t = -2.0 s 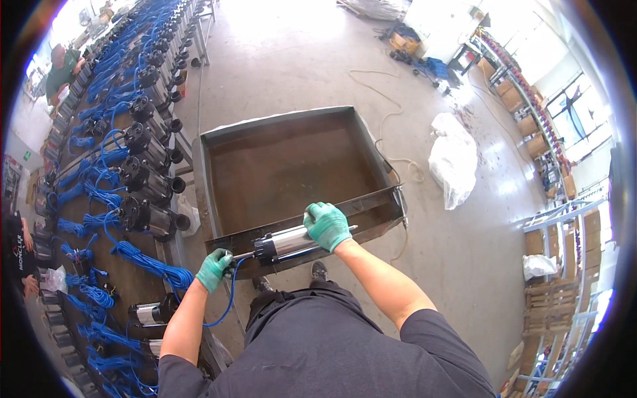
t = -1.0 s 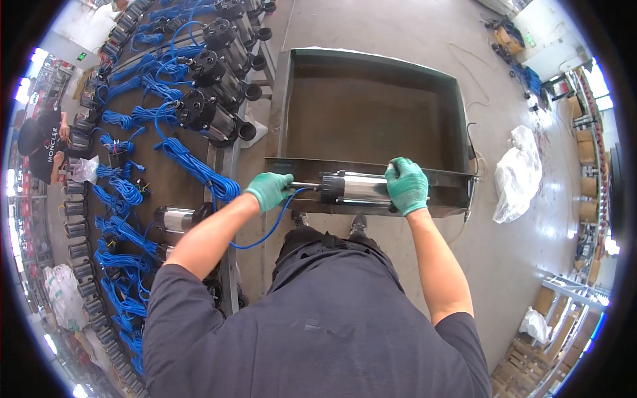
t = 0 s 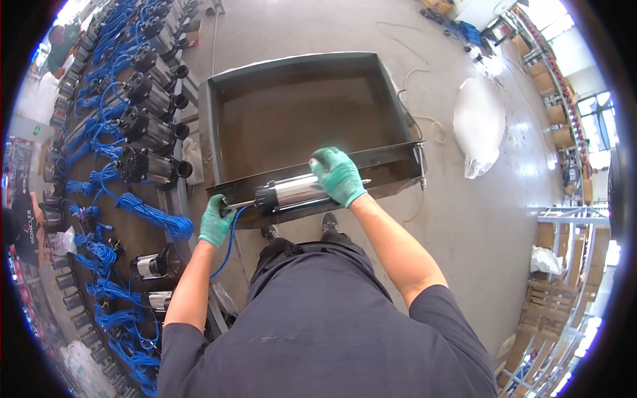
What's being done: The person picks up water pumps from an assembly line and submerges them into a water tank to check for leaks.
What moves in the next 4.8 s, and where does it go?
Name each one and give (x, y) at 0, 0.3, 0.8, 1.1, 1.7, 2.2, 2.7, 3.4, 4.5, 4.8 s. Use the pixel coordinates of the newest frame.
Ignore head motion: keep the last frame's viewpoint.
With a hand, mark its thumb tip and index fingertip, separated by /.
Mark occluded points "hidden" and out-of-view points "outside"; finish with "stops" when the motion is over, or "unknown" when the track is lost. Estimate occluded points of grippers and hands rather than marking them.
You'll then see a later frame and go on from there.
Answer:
steel and black water pump: (297, 191) (301, 191) (301, 191) (301, 191) (302, 193) (304, 193) (303, 193) (304, 189) (308, 188) (325, 130)
air hose with metal nozzle: (421, 164) (421, 164) (329, 198) (257, 238) (223, 243) (220, 245) (219, 242) (410, 166) (399, 155) (399, 155)
left hand: (233, 212)/(225, 197) (213, 218)/(199, 201) (271, 189)/(262, 166) (220, 190)/(232, 198) (219, 196)/(224, 207) (223, 197)/(228, 209) (216, 194)/(222, 207) (276, 179)/(274, 167) (220, 217)/(215, 219) (214, 197)/(212, 199)
right hand: (314, 160)/(317, 157) (420, 172)/(428, 173) (324, 209)/(323, 200) (279, 234)/(273, 219) (323, 168)/(323, 165) (325, 169)/(323, 165) (322, 173)/(322, 166) (408, 188)/(409, 184) (345, 164)/(342, 165) (364, 114)/(364, 111)

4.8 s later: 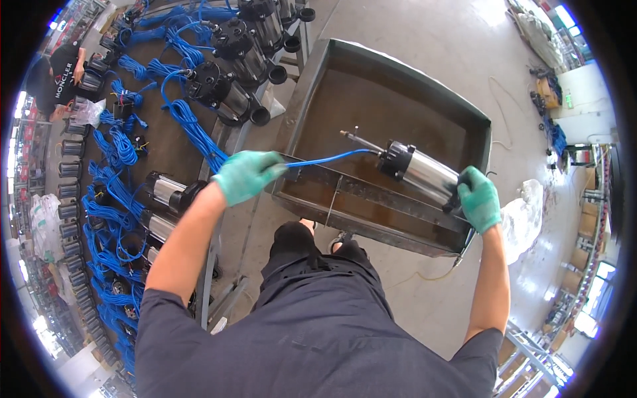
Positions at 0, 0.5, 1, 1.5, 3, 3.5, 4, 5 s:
steel and black water pump: (426, 175) (390, 153) (381, 144) stops
bundled blue power cord with plug: (200, 137) (214, 137) (220, 143) (221, 141) (229, 144) (232, 143) (233, 143) (237, 141)
left hand: (283, 168)/(278, 167) (332, 143)/(321, 151) (324, 143)/(316, 150) (321, 141)/(311, 148) (316, 140)/(305, 147) (316, 139)/(305, 147) unknown
right hand: (464, 184)/(464, 181) (414, 153)/(417, 143) (411, 153)/(414, 140) (462, 195)/(462, 195) stops

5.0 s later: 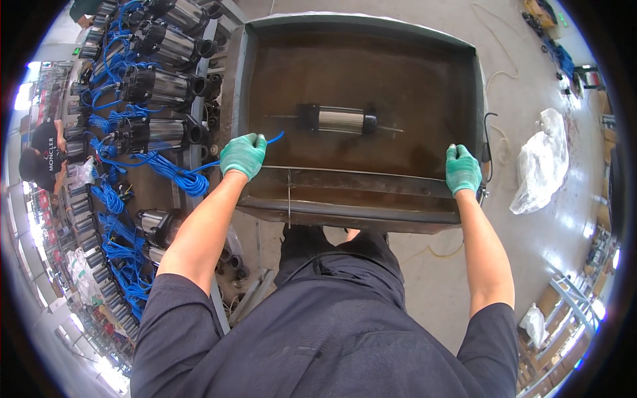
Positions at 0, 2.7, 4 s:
left hand: (263, 136)/(257, 144) (337, 134)/(330, 130) (251, 255)/(248, 246)
right hand: (454, 144)/(456, 152) (449, 143)/(447, 149) (437, 131)/(439, 131)

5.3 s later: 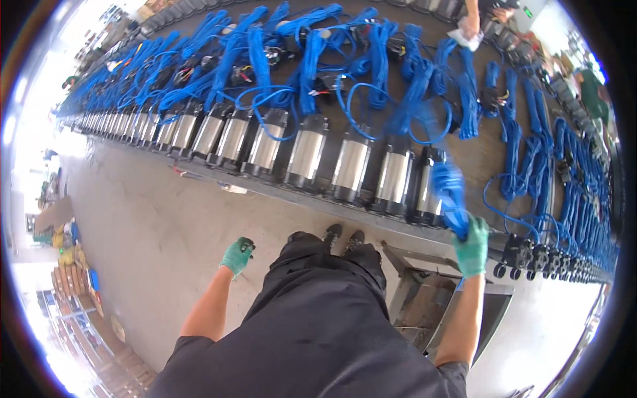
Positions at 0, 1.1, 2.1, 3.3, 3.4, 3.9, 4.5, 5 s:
bundled blue power cord with plug: (451, 199) (471, 202) (473, 206) (457, 204) (459, 205) (415, 176) (430, 194) (438, 204)
black power socket with lead: hidden (187, 171) (185, 163) (173, 162) (171, 160) (209, 182) (368, 154) (372, 171)
left hand: (250, 247)/(252, 243) (190, 171)/(183, 169) (185, 164)/(187, 160) (180, 159)/(179, 156) (177, 158)/(176, 155) (205, 187)/(217, 177) (373, 162)/(379, 150) (375, 185)/(381, 161)
right hand: (463, 235)/(474, 213) (481, 224)/(485, 207) (475, 230)/(481, 216) (454, 227)/(460, 218) (455, 228)/(461, 220) (421, 175)/(421, 162) (404, 175)/(404, 162) (401, 178)/(399, 174)

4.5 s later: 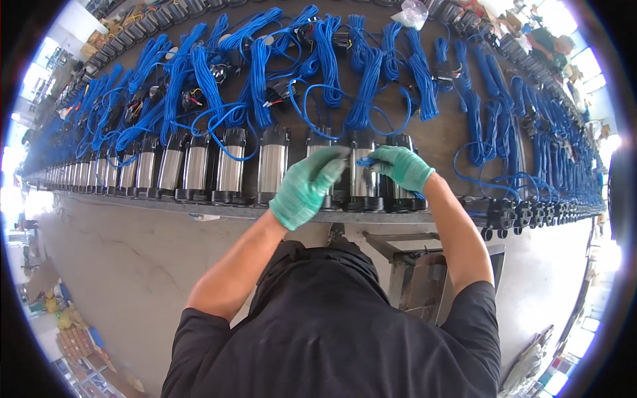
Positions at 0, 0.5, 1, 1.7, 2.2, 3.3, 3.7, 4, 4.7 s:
steel and black water pump: hidden hidden hidden (463, 311) (426, 308) (422, 310) hidden hidden hidden
bundled blue power cord with plug: (403, 181) (413, 189) (411, 187) (411, 187) (406, 180) (415, 191) (410, 182) (445, 211) (416, 188)
black power socket with lead: (336, 159) (341, 172) (347, 171) (335, 158) (326, 154) (335, 164) (330, 159) (335, 161) (336, 162)
left hand: (343, 167)/(346, 153) (348, 185)/(348, 160) (347, 182)/(355, 161) (339, 165)/(345, 151) (334, 161)/(336, 147) (343, 172)/(343, 157) (340, 164)/(341, 152) (344, 170)/(344, 156) (344, 167)/(343, 153)
right hand: (373, 168)/(370, 155) (372, 172)/(369, 169) (369, 175)/(364, 170) (452, 242)/(456, 236) (428, 327)/(435, 327) (421, 331)/(430, 330) (463, 238)/(462, 243) (468, 277)/(465, 271) (423, 376)/(436, 373)

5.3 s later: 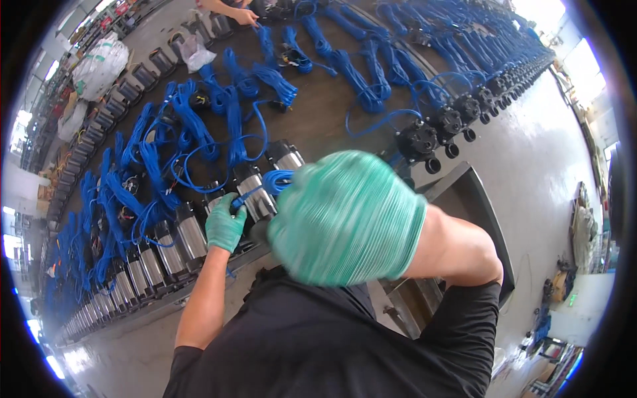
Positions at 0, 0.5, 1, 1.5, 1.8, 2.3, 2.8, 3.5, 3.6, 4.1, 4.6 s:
bundled blue power cord with plug: (279, 181) (311, 175) (312, 177) (306, 176) (307, 176) (307, 178) (319, 181) (261, 196) (258, 195) (264, 192) (256, 181)
black power socket with lead: (234, 207) (223, 207) (220, 208) (216, 208) (215, 208) (216, 208) (234, 207) (250, 207) (249, 206) (234, 221) (194, 301)
left hand: (240, 207)/(234, 195) (234, 207)/(228, 195) (231, 210)/(224, 197) (225, 207)/(220, 199) (225, 207)/(219, 198) (226, 208)/(221, 199) (248, 214)/(234, 195) (258, 218)/(242, 207) (259, 219)/(243, 207) (242, 227)/(235, 215) (202, 307)/(188, 291)
right hand: (311, 247)/(301, 231) (261, 354)/(260, 335) (282, 305)/(279, 289) (343, 235)/(345, 234) (454, 269)/(463, 269) (445, 286)/(448, 284) (440, 263)/(443, 264) (260, 207)/(247, 193) (259, 208)/(248, 197) (268, 196)/(259, 190) (220, 225)/(211, 217)

